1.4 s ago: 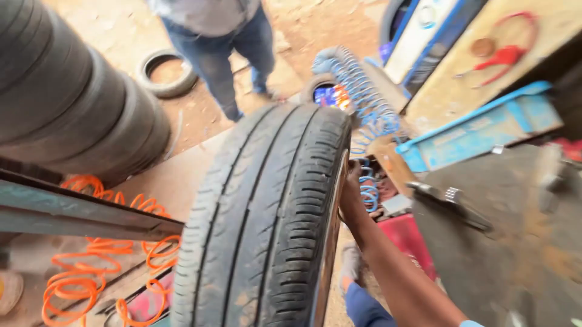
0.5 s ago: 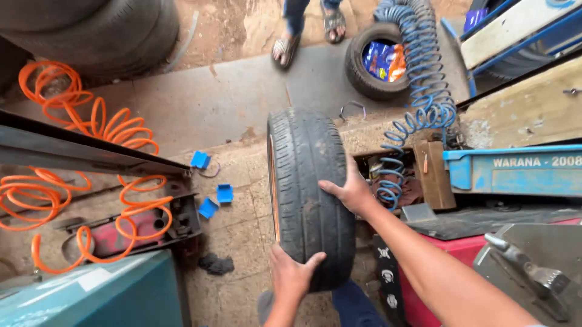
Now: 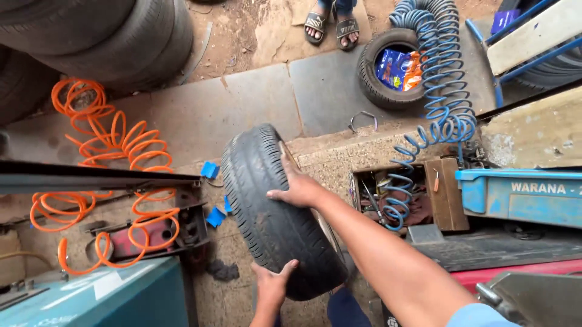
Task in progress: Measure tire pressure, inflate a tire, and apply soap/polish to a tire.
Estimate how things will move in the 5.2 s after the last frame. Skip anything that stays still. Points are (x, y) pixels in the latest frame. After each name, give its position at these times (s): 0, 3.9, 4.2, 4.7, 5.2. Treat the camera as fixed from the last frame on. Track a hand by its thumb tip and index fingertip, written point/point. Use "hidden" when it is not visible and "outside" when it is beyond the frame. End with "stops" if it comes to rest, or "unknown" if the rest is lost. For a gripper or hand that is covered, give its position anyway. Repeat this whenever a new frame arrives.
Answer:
car tire on rusty alloy wheel: (282, 214) (238, 132) (231, 134) (216, 143) (211, 150)
small metal valve tool: hidden (294, 191) (281, 197) (274, 199) (276, 199)
left hand: (295, 262)/(257, 259) (202, 157)/(181, 142) (204, 159)/(178, 141) (195, 166)/(169, 148) (194, 167)/(168, 151)
right hand: (271, 195)/(290, 150) (293, 190)/(292, 189) (281, 196)/(281, 196) (271, 207)/(272, 204) (283, 199)/(281, 194)

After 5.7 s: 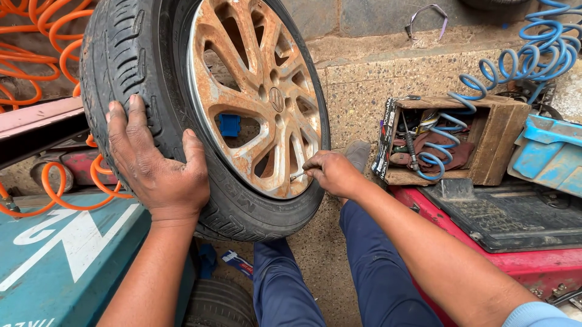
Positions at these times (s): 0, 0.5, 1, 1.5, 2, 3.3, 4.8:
right hand: (309, 174)/(306, 168) (309, 171)/(307, 165) (308, 170)/(306, 165) (306, 166)/(308, 161) (306, 166)/(310, 155) (304, 173)/(305, 155) (387, 152)/(393, 154)

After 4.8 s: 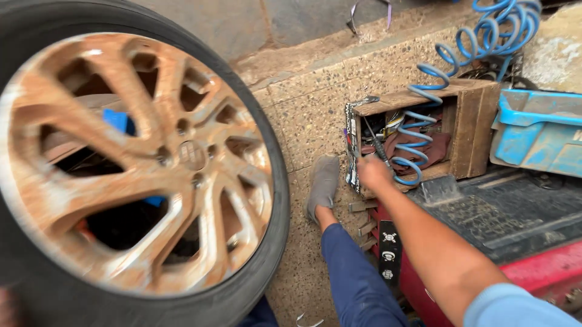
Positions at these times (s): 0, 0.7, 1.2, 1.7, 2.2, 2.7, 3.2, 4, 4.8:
car tire on rusty alloy wheel: hidden hidden (93, 189) (85, 197) (75, 187) (80, 181) (78, 181) (73, 184) (72, 182)
metal air inflator with blue coiled hose: (379, 151) (402, 146) (335, 183) (288, 223) (284, 227) (284, 243) (281, 245) (282, 252) (282, 252)
right hand: (355, 163)/(362, 162) (394, 149)/(404, 140) (344, 192)/(330, 171) (282, 231)/(301, 218) (279, 238)/(295, 225) (277, 252)/(293, 243) (279, 253)/(295, 247) (278, 259)/(296, 256) (277, 261)/(297, 258)

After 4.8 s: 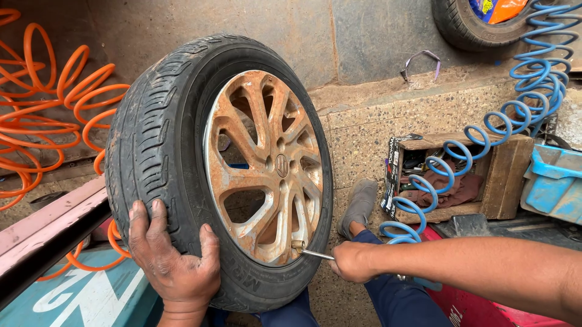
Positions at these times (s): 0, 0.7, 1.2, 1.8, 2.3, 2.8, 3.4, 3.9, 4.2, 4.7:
left hand: (207, 230)/(158, 205) (206, 229)/(158, 203) (207, 229)/(158, 202) (203, 227)/(158, 202) (185, 229)/(154, 206) stops
right hand: (331, 267)/(347, 268) (333, 270)/(351, 273) (331, 266)/(351, 272) (332, 269)/(350, 273) (331, 267)/(348, 270) (330, 268)/(349, 271) (347, 281)/(344, 271) (346, 284)/(345, 273) (366, 285)/(345, 275) (368, 290)/(342, 277)

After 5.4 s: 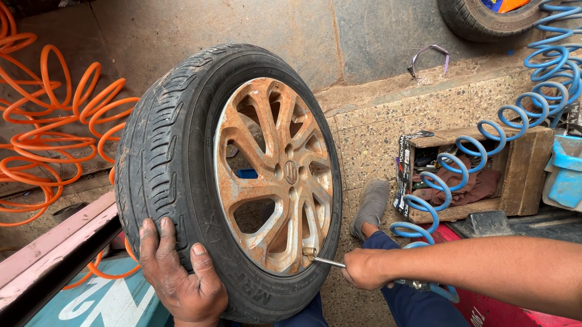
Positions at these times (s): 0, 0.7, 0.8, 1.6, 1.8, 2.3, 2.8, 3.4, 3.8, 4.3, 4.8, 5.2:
right hand: (367, 291)/(360, 281) (352, 285)/(360, 281) (354, 287)/(360, 281) (345, 279)/(361, 280) (344, 277)/(361, 280) (343, 278)/(362, 281) (342, 275)/(364, 282) (342, 280)/(361, 285) stops

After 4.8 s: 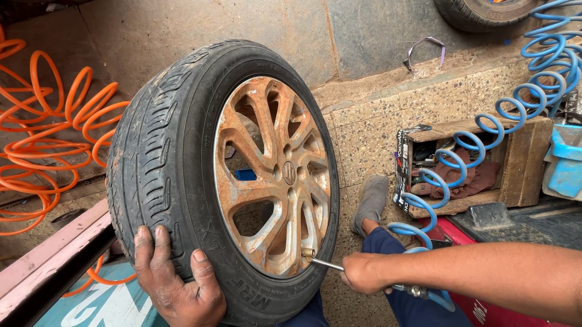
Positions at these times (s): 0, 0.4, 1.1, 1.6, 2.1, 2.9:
right hand: (343, 281)/(359, 284) (344, 282)/(360, 286) (343, 278)/(361, 282) (352, 285)/(362, 285) (354, 287)/(363, 285) (357, 287)/(364, 283)

